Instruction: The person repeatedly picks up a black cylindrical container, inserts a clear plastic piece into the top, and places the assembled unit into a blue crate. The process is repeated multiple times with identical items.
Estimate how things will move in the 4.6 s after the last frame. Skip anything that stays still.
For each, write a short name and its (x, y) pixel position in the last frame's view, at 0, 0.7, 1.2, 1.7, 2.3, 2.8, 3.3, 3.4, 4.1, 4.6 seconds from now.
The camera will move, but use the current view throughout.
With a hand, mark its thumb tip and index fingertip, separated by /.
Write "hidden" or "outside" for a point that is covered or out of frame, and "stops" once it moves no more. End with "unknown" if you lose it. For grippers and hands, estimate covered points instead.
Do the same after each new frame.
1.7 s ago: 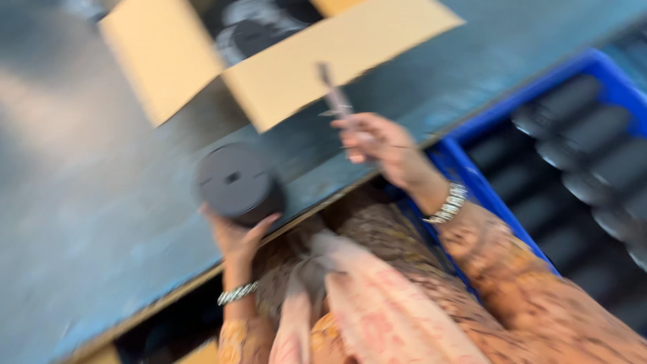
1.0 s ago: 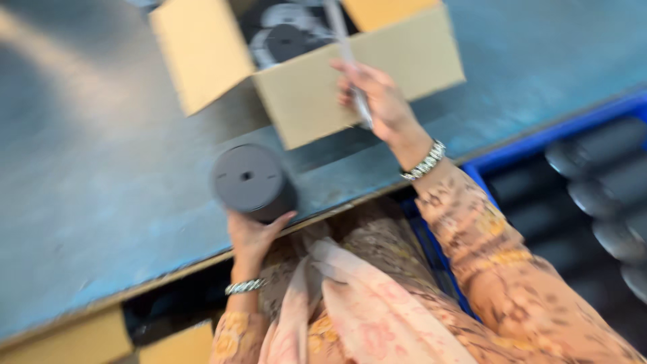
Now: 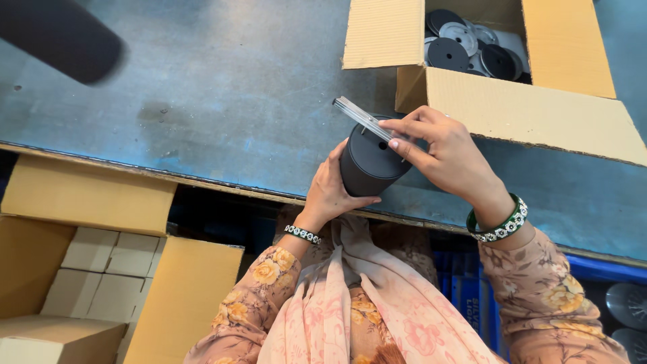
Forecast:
clear ribbed bar tool with pins: (379, 129) (375, 131) (383, 142) (376, 153) (388, 141) (389, 146) (382, 139) (379, 144) (391, 142) (378, 143)
right hand: (394, 144)/(383, 123) (387, 152)/(377, 130) (382, 149)/(378, 120) (394, 155)/(375, 148) (387, 154)/(387, 117) (399, 150)/(379, 146) (394, 152)/(374, 131) (398, 150)/(373, 141) (382, 153)/(390, 111) (399, 154)/(367, 131)

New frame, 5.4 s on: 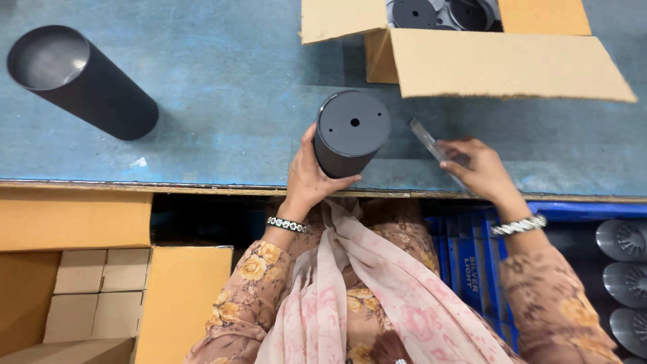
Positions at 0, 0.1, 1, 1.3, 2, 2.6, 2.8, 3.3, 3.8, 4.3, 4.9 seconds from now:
black cylindrical container: (349, 138) (348, 138) (345, 141) (347, 140) (341, 142) (327, 136) (289, 126) (355, 187) outside outside outside
clear ribbed bar tool with pins: (441, 154) (438, 141) (435, 123) stops
black round lid with holes: (355, 122) (355, 122) (361, 127) (400, 43) hidden hidden hidden hidden hidden hidden hidden
left hand: (357, 177)/(316, 121) (357, 177)/(316, 121) (360, 180)/(318, 124) (358, 180)/(315, 124) (355, 181)/(313, 125) (351, 175)/(308, 130) (344, 172)/(302, 125) (424, 187)/(432, 173) (491, 220)/(522, 179) (470, 208)/(482, 176) (452, 197)/(470, 168)
right hand: (442, 165)/(437, 144) (440, 152)/(438, 132) (358, 141)/(366, 119) (423, 7)/(435, 19) (470, 5)/outside (426, 159)/(420, 155) (438, 180)/(429, 175) (498, 202)/(442, 200) outside outside unknown

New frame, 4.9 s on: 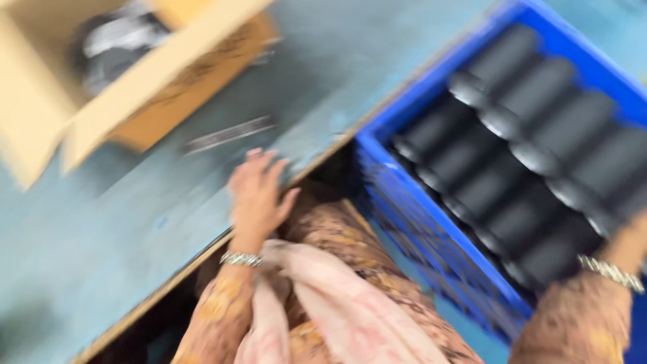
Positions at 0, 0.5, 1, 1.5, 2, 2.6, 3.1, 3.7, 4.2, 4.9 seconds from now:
black cylindrical container: outside outside outside (86, 268) (144, 232) (174, 213) (163, 208) (167, 212) (165, 214) (167, 218)
clear ribbed bar tool with pins: (229, 134) (229, 134) (229, 134) (229, 134) (229, 134) (231, 132) (205, 181) (103, 210) (108, 210) (119, 218)
black round lid with holes: hidden hidden hidden hidden (119, 229) (153, 208) (142, 204) (146, 208) (144, 210) (147, 213)
left hand: (294, 192)/(281, 162) (153, 279)/(123, 272) outside (7, 329)/(2, 292) (190, 271)/(73, 256) (206, 235)/(120, 237) (195, 246)/(111, 224) (201, 240)/(114, 230) (201, 239)/(115, 229) (201, 236)/(110, 232)

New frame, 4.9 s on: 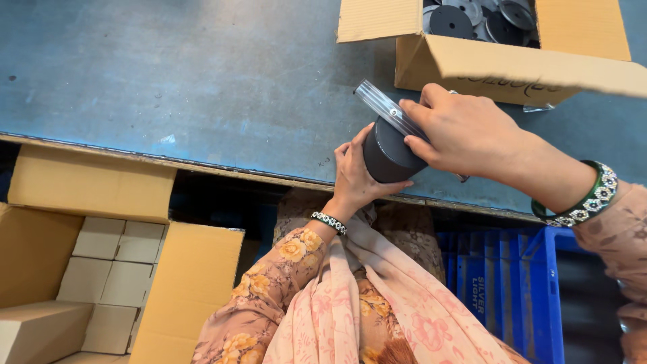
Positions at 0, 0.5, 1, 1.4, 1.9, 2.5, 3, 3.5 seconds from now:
black cylindrical container: (394, 151) (393, 162) (389, 148) (373, 160) (389, 155) (399, 169) (397, 178) (412, 193)
clear ribbed bar tool with pins: (407, 126) (392, 147) (399, 133) (392, 129) (380, 120) (418, 106) (435, 113) (450, 141)
black round lid with holes: (404, 139) (402, 137) (400, 136) (379, 150) (404, 132) (415, 120) (424, 149) (436, 176)
left hand: (408, 187)/(370, 125) (407, 192)/(370, 131) (390, 190)/(367, 123) (398, 188)/(351, 138) (388, 201)/(368, 128) (387, 198)/(388, 147) (398, 225)/(379, 137) (403, 240)/(399, 149)
right hand: (410, 144)/(407, 106) (439, 145)/(391, 128) (422, 144)/(399, 116) (374, 143)/(355, 122) (395, 132)/(378, 112) (453, 123)/(434, 103) (463, 137)/(435, 108) (470, 162)/(454, 148)

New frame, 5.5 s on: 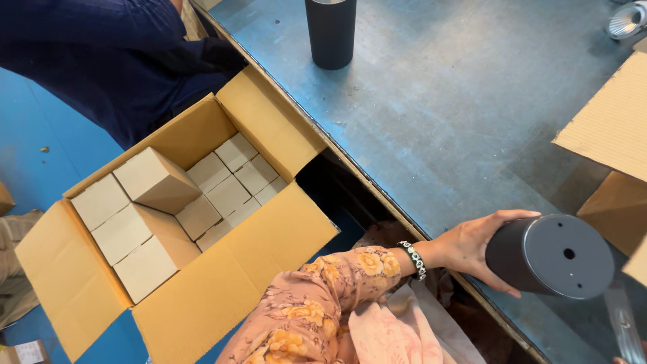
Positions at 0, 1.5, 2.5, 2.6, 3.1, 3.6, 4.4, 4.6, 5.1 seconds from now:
black cylindrical container: (549, 256) (563, 251) (541, 265) (534, 265) outside outside outside outside outside
black round lid with holes: (569, 255) outside hidden hidden hidden hidden hidden hidden hidden
left hand: (511, 295)/(527, 214) (512, 284)/(525, 203) (519, 292)/(536, 213) (514, 299)/(540, 220) (535, 341)/outside (568, 296)/(575, 268) (537, 279)/(547, 250) (536, 276)/(550, 253) (532, 271)/(540, 246)
right hand: (594, 303)/(608, 281) (636, 294)/outside unknown

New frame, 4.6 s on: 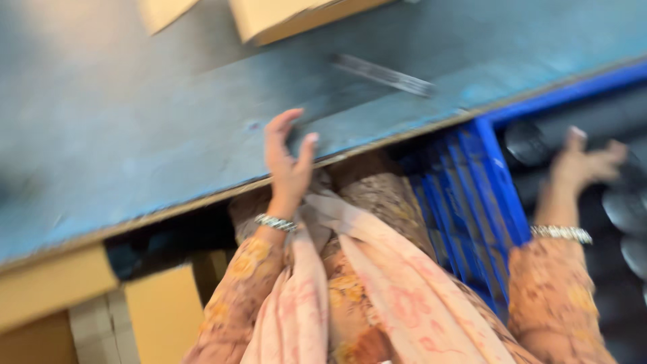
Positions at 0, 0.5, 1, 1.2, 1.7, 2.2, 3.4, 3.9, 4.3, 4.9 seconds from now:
black cylindrical container: outside outside outside outside (246, 162) (262, 144) (258, 147) (258, 155) (255, 151) (257, 150)
clear ribbed bar tool with pins: (382, 75) (382, 75) (382, 75) (382, 75) (382, 75) (382, 75) (376, 107) (281, 101) (275, 106) (277, 109)
left hand: (311, 135)/(295, 113) (294, 144)/(280, 120) outside outside (202, 144)/(211, 140) (281, 210)/(209, 127) (298, 185)/(239, 123) stops
right hand: (573, 129)/(625, 133) (384, 160)/(394, 142) (324, 153)/(324, 142) (320, 154)/(319, 141) (298, 204)/(326, 116) (281, 175)/(287, 104) (364, 145)/(358, 129) (289, 120)/(280, 107) (282, 122)/(273, 108) (277, 135)/(266, 115)

